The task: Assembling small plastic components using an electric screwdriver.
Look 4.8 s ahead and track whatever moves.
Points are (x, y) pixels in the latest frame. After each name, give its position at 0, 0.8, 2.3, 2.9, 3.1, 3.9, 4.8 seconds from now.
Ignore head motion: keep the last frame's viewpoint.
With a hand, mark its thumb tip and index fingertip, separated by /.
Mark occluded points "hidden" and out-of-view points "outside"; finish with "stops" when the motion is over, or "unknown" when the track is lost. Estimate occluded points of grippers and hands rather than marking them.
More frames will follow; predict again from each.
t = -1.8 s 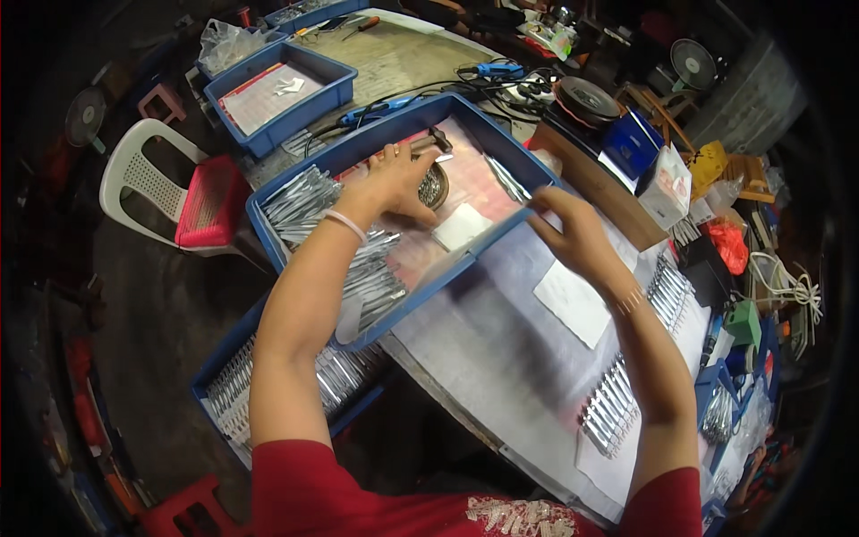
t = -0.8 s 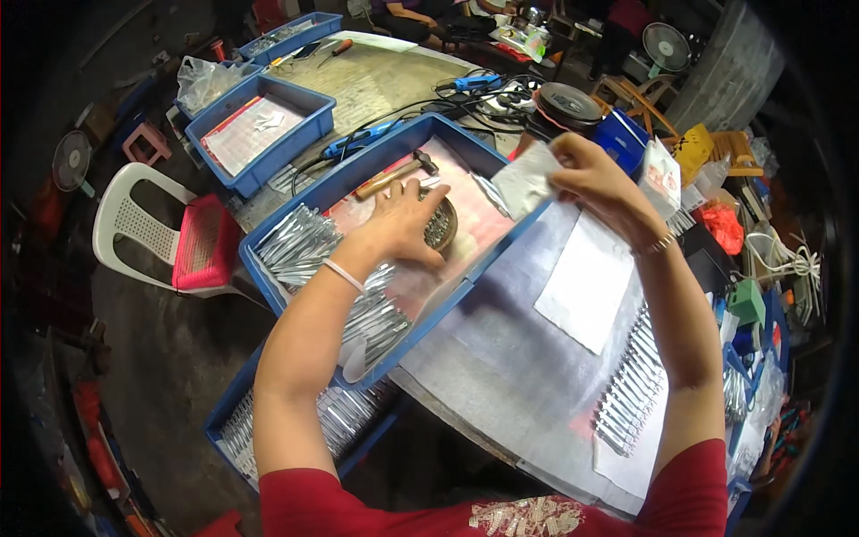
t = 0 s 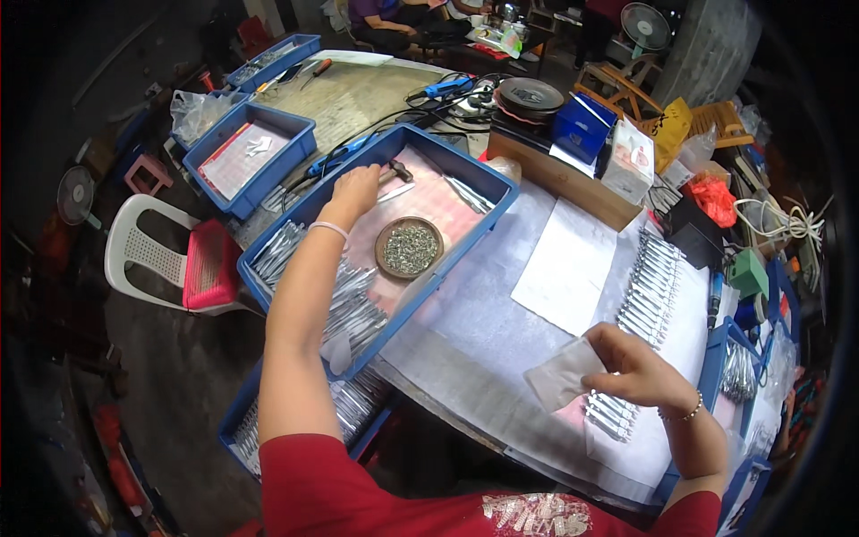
small folded white cloth pad: (565, 373) (561, 402) (598, 437) (611, 420) (620, 424) (615, 422) (612, 418)
small bunch of silver metal shafts: (468, 195) (468, 195) (466, 202) (461, 206) (459, 202) (461, 209) (459, 211)
left hand: (373, 181)/(373, 178) (392, 190)/(391, 189) (446, 198)/(462, 191) (441, 199)/(453, 196) (433, 193)/(442, 194) (445, 199)/(457, 202) (454, 194)/(471, 195)
right hand: (588, 383)/(583, 357) (581, 409)/(578, 392) (610, 447)/(614, 425) (622, 431)/(626, 408) (632, 433)/(634, 411) (626, 436)/(628, 412) (624, 428)/(624, 409)

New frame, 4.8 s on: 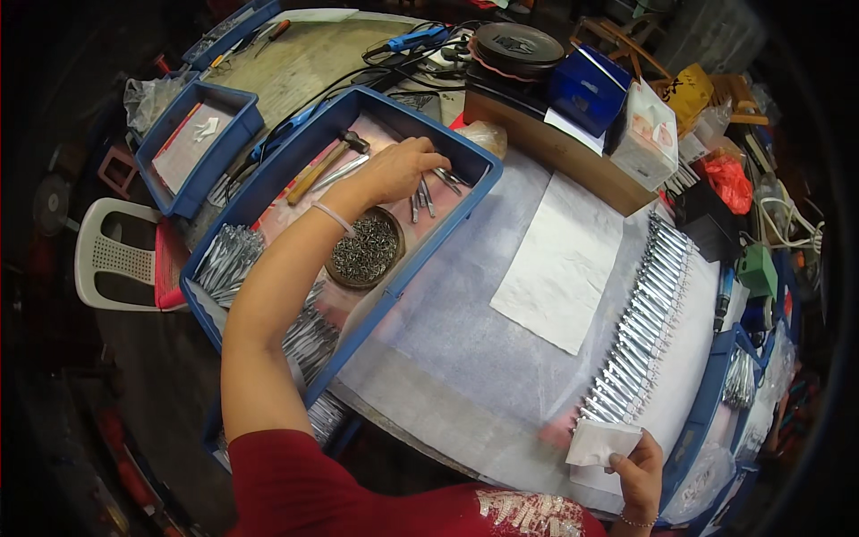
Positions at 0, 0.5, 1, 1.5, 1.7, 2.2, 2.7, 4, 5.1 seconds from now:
left hand: (424, 168)/(446, 169) (417, 167)/(438, 169) (419, 168)/(440, 169) (407, 160)/(434, 163) (410, 162)/(434, 166) (408, 178)/(422, 183) (423, 174)/(445, 171) (404, 190)/(431, 165) (414, 179)/(431, 173)
right hand: (614, 459)/(617, 434) (611, 458)/(614, 435) (608, 460)/(612, 437) (610, 459)/(614, 437) (608, 459)/(613, 438) (607, 459)/(610, 437) (606, 460)/(610, 438) (606, 473)/(611, 453) (607, 469)/(610, 450)

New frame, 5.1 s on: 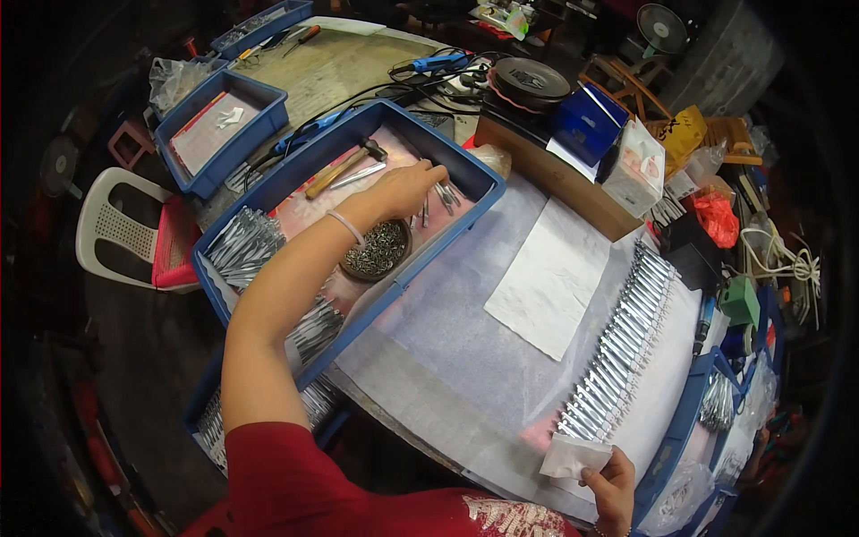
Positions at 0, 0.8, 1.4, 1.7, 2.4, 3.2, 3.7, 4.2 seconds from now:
left hand: (425, 190)/(441, 187) (426, 194)/(445, 197) (415, 186)/(435, 188) (416, 193)/(434, 198) (418, 192)/(439, 194) (415, 193)/(423, 198) (410, 190)/(424, 196) (402, 176)/(406, 180)

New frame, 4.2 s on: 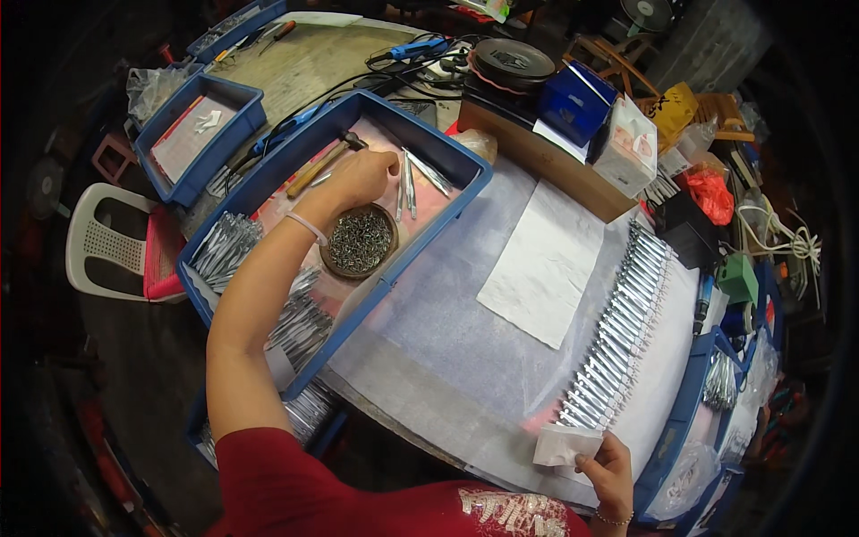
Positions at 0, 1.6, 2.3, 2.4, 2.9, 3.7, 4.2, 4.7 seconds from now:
small folded white cloth pad: (568, 447) (594, 520) (586, 503) (591, 502) (585, 508) (585, 524) (589, 502) (583, 501)
left hand: (384, 168)/(389, 172) (581, 529)/(599, 495) (571, 497)/(583, 471) (575, 495)/(588, 469) (575, 505)/(584, 483) (576, 487)/(595, 481) (564, 510)/(581, 506) (554, 514)/(566, 508)
right hand: (579, 459)/(581, 442) (594, 523)/(600, 508) (590, 512)/(596, 504) (594, 512)/(605, 501) (575, 521)/(588, 510) (584, 534)/(595, 527) (576, 513)/(585, 507) (598, 490)/(603, 486)

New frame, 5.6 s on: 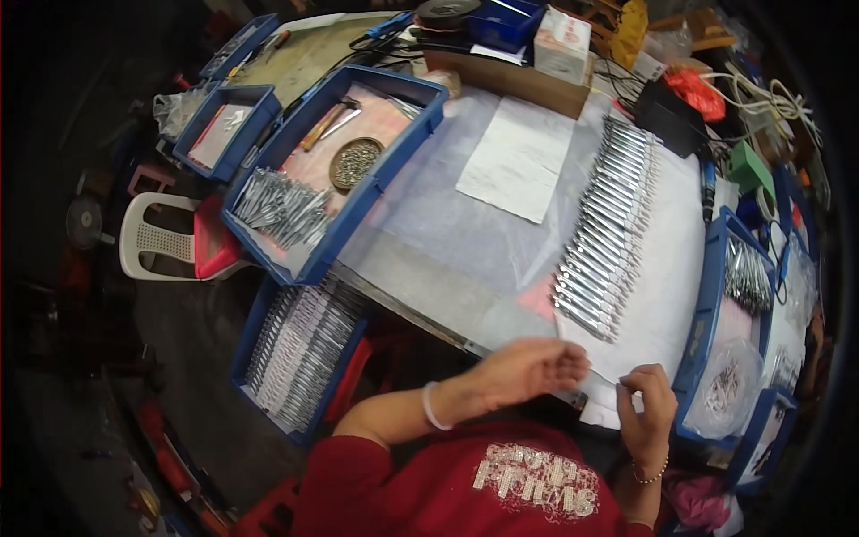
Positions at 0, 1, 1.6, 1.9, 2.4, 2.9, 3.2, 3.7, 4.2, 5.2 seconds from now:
left hand: (559, 338)/(580, 352) (482, 287)/(492, 262) (569, 419)/(586, 410) (567, 416)/(584, 409) (564, 414)/(582, 407) (564, 413)/(581, 408) (565, 416)/(582, 407) (573, 384)/(594, 372) (493, 346)/(486, 312) (511, 351)/(512, 323)
right hand: (621, 391)/(628, 386) (623, 411)/(625, 408) (624, 428)/(635, 418) (602, 432)/(611, 422) (605, 428)/(612, 422) (608, 428)/(617, 419) (608, 430)/(616, 421) (779, 337)/(778, 317) (687, 110)/(689, 119) (692, 175)/(708, 176)

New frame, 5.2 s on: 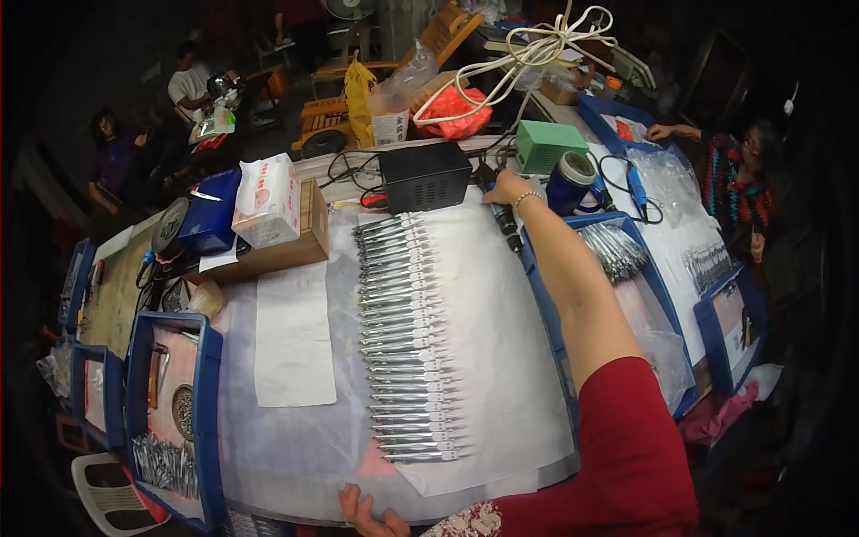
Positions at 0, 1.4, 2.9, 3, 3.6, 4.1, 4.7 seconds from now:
blue and black electric screwdriver: (498, 204) (716, 462) (685, 483) (686, 487) (700, 510) (639, 524) (556, 489)
left hand: (387, 511)/(367, 496) (383, 505)/(361, 493) (503, 209)/(508, 206) (507, 231)/(512, 224) (505, 378)/(511, 353) (495, 515)/(509, 506) (484, 525)/(493, 510)
right hand: (485, 201)/(504, 186) (659, 293)/(632, 276) (670, 514)/(661, 479) (673, 516)/(666, 481) outside/(704, 516) outside/(615, 492) (537, 504)/(540, 478)

